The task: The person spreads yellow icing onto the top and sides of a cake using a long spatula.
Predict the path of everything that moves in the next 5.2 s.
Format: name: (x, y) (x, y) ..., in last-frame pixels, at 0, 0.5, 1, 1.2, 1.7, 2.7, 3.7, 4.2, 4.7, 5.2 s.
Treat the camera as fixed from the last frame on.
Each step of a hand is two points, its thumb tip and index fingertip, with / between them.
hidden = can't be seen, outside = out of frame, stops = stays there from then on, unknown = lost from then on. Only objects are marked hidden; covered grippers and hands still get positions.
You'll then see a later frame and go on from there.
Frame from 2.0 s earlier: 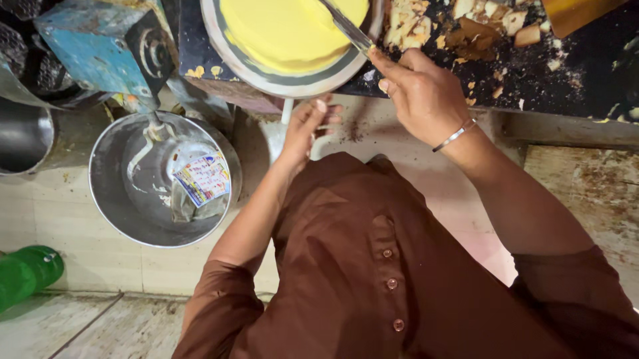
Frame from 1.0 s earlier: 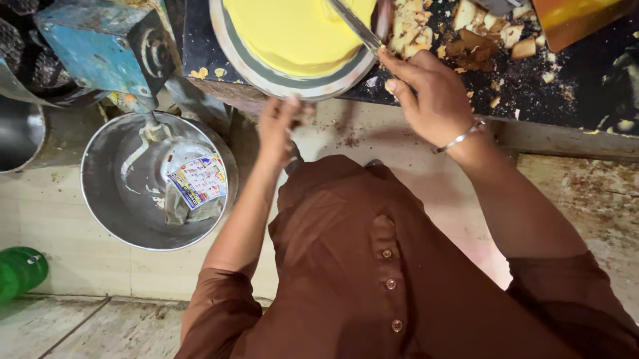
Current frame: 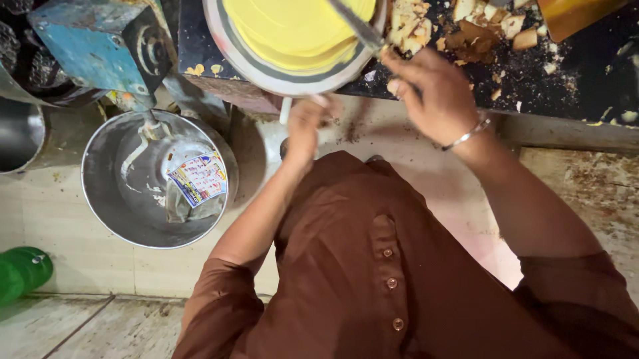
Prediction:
long metal icing spatula: (377, 45) (342, 54) (596, 116) outside (600, 146) outside (337, 18) (346, 11) (337, 15) (342, 7)
yellow iced cake on turntable: (296, 22) (298, 16) (296, 37) (293, 40) (284, 42) (327, 43) (322, 35) (317, 35) (323, 34) (320, 31)
left hand: (319, 100)/(326, 97) (259, 84)/(264, 85) (280, 110)/(286, 119) (268, 113)/(275, 115) (259, 115)/(276, 115) (266, 93)/(289, 93) (241, 72)/(263, 74) (245, 76)/(266, 73) (251, 78)/(279, 79) (248, 86)/(271, 66)
right hand: (400, 82)/(387, 58) (368, 93)/(353, 64) (572, 124)/(602, 97) outside (595, 146)/(596, 140) outside (373, 20)/(332, 11) (388, 8)/outside (377, 13)/(339, 5) (382, 4)/outside

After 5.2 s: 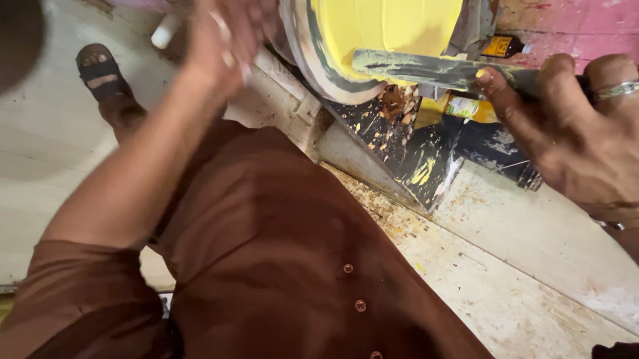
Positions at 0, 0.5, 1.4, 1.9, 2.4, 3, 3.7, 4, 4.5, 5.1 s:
long metal icing spatula: (474, 75) (472, 75) (467, 75) (466, 67) (463, 68) (468, 70) (460, 67) (455, 67) (454, 66) (452, 58)
yellow iced cake on turntable: (379, 30) (382, 34) (386, 29) (390, 24) (396, 28) (416, 29) (404, 27) (400, 27) (398, 28) (392, 22)
left hand: (240, 1)/outside (234, 3)/(273, 11) (236, 1)/outside outside outside (300, 7)/(308, 43) (294, 34)/(320, 52) (259, 7)/(294, 16) (262, 6)/(301, 2) (280, 42)/(297, 32)
right hand: (518, 118)/(491, 79) (518, 105)/(490, 69) (509, 108)/(484, 69) (496, 109)/(481, 65) (500, 102)/(472, 60) (497, 106)/(473, 62) (494, 105)/(464, 60) (493, 103)/(461, 61) (486, 102)/(460, 58) (497, 100)/(461, 63)

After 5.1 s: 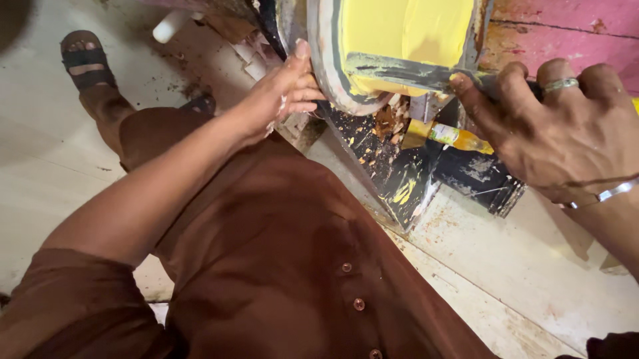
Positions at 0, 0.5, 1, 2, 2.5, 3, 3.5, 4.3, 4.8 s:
long metal icing spatula: (454, 80) (454, 81) (453, 85) (453, 76) (454, 79) (458, 80) (454, 85) (454, 90) (452, 102)
yellow iced cake on turntable: (397, 40) (401, 40) (399, 45) (400, 49) (403, 49) (404, 48) (406, 47) (402, 46) (403, 55)
left hand: (292, 45)/(303, 37) (297, 38)/(324, 46) (296, 27)/(300, 72) (299, 35)/(310, 64) (281, 6)/(303, 30) unknown
right hand: (492, 121)/(462, 85) (487, 124)/(468, 83) (481, 121)/(466, 80) (483, 124)/(464, 78) (474, 135)/(466, 77) (483, 122)/(467, 76) (482, 126)/(463, 83) stops

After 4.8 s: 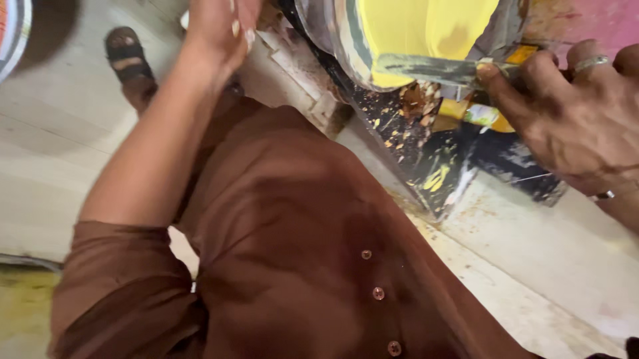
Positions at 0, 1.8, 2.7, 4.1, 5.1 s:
long metal icing spatula: (475, 73) (458, 197) (401, 189) (419, 69) (417, 74)
yellow iced cake on turntable: (419, 30) hidden outside outside outside
left hand: outside/(239, 10) (425, 239)/(409, 241) (404, 205)/(396, 185) (323, 31)/(308, 47) outside

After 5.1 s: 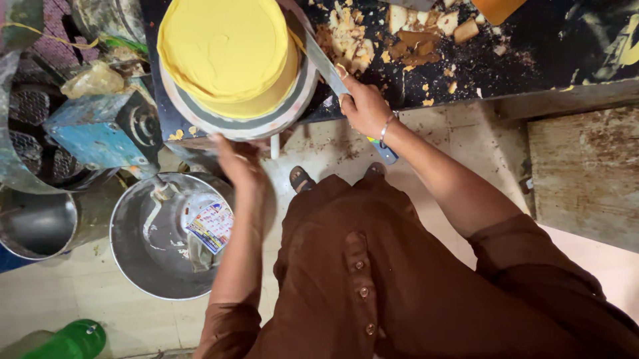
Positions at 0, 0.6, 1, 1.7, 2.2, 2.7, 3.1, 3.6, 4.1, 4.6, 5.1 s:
long metal icing spatula: (332, 78) (348, 87) (529, 90) (545, 174) (443, 119) (419, 16) outside outside (290, 0) (289, 5) (285, 7)
yellow iced cake on turntable: (232, 55) (239, 47) (237, 73) (272, 69) (272, 69) (272, 69) (289, 42) (306, 20) (298, 34) (304, 33) (298, 33)
left hand: (214, 135)/(236, 127) (207, 134)/(226, 129) (232, 145)/(241, 137) (412, 150)/(412, 146) (460, 134)/(457, 136) (252, 133)/(237, 126) (301, 102)/(314, 102) (317, 98)/(326, 87) (285, 93)/(299, 78) (292, 100)/(317, 87) (277, 101)/(312, 84)
right hand: (343, 96)/(338, 64) (353, 113)/(348, 83) (524, 121)/(526, 110) (531, 190)/(531, 176) (471, 143)/(459, 117) (458, 25)/(427, 19) outside outside (310, 1)/outside (312, 8)/outside (311, 11)/(278, 2)

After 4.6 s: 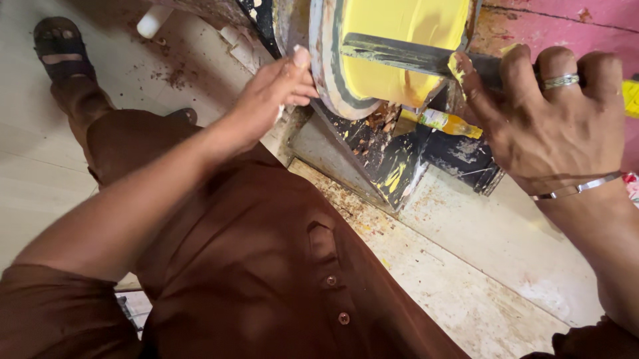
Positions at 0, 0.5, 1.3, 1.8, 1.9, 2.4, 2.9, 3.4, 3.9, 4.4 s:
left hand: (302, 62)/(308, 59) (295, 47)/(312, 55) outside/(312, 5) (293, 23)/(316, 36) (287, 4)/(320, 19) (297, 27)/(320, 38) (305, 38)/(325, 49) (295, 30)/(314, 46) (299, 30)/(319, 35) outside
right hand: (474, 106)/(475, 66) (474, 108)/(475, 59) (472, 115)/(470, 63) (473, 119)/(473, 67) (471, 119)/(471, 67) (474, 121)/(470, 69) (483, 118)/(470, 70) (479, 114)/(471, 62) (478, 111)/(475, 58) (477, 118)/(468, 63)

